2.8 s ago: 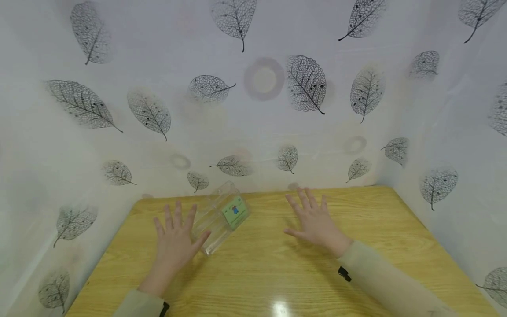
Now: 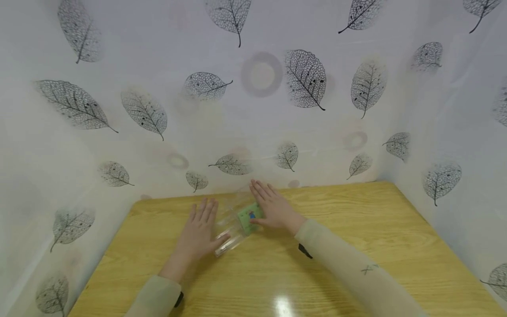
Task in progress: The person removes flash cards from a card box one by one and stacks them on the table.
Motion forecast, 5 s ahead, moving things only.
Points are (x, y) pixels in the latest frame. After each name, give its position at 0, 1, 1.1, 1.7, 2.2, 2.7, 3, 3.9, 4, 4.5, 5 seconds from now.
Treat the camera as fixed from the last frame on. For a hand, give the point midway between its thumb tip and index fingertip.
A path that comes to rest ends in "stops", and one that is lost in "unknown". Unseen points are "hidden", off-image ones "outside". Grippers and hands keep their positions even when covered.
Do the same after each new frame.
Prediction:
clear plastic card box: (232, 220) (243, 221) (245, 221) (252, 223) (260, 227) (265, 229) (266, 230) stops
green Thanksgiving Day flash card: (251, 218) (262, 222) (262, 223) (269, 228) (276, 233) (280, 237) (282, 239) stops
left hand: (221, 219) (234, 217) (235, 217) (241, 219) (248, 221) (253, 223) (254, 225) (262, 226) stops
right hand: (249, 204) (265, 209) (266, 209) (277, 216) (285, 221) (290, 226) (292, 229) (295, 232) stops

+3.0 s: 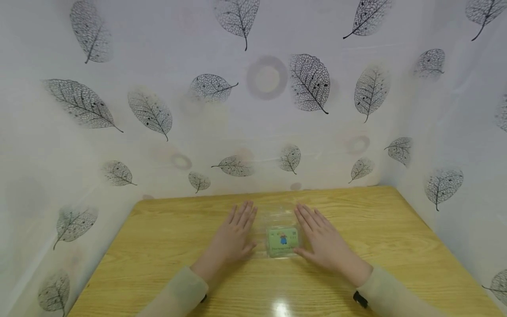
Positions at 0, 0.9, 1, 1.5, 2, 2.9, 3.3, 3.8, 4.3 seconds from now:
right hand: (294, 231) (297, 234) (297, 234) (298, 234) (298, 233) (307, 221) (310, 220) (308, 226) (305, 230)

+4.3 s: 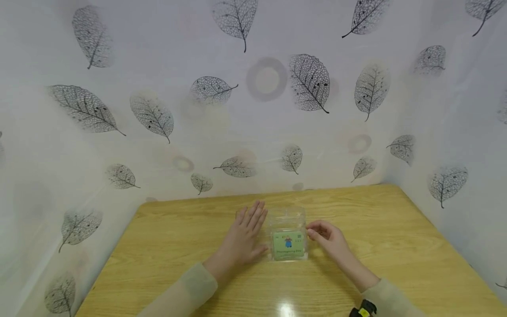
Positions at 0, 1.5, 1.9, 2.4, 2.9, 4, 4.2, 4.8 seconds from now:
green Thanksgiving Day flash card: (288, 244) (288, 244) (288, 244) (290, 243) (291, 242) (294, 236) (294, 234) (303, 234)
right hand: (308, 230) (302, 237) (301, 237) (302, 235) (303, 233) (307, 226) (308, 224) (314, 221)

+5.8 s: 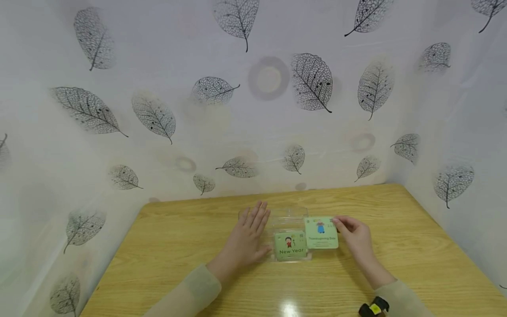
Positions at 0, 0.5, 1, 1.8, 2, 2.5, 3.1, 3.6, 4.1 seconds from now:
green Thanksgiving Day flash card: (321, 232) (328, 234) (330, 236) (335, 243) (335, 244) (335, 246) (336, 249) (332, 250) (332, 250)
right hand: (334, 219) (340, 220) (342, 223) (346, 228) (346, 230) (347, 232) (347, 231) (347, 227) (345, 225)

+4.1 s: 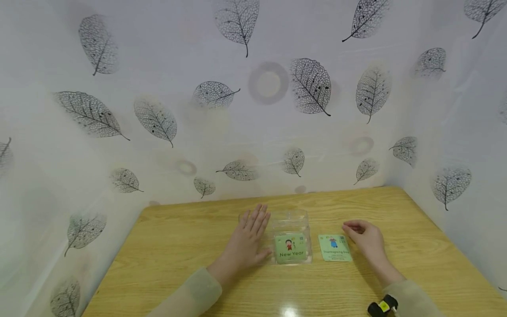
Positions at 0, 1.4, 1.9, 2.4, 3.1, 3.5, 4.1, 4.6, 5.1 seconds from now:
right hand: (345, 227) (328, 224) (319, 225) (313, 228) (308, 232) (305, 233) (304, 235) stops

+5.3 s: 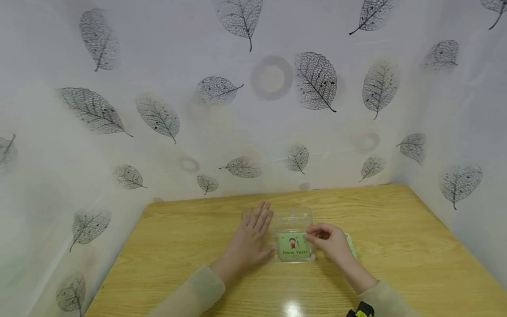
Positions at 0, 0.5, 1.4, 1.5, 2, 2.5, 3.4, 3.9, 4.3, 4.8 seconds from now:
green New Year flash card: (295, 245) (296, 244) (299, 242) (300, 240) (300, 237) (303, 235) (311, 233) (317, 232) (324, 231) (328, 232)
right hand: (306, 235) (307, 235) (310, 231) (311, 230) (313, 226) (315, 223) (323, 221) (329, 219) (337, 219) (341, 220)

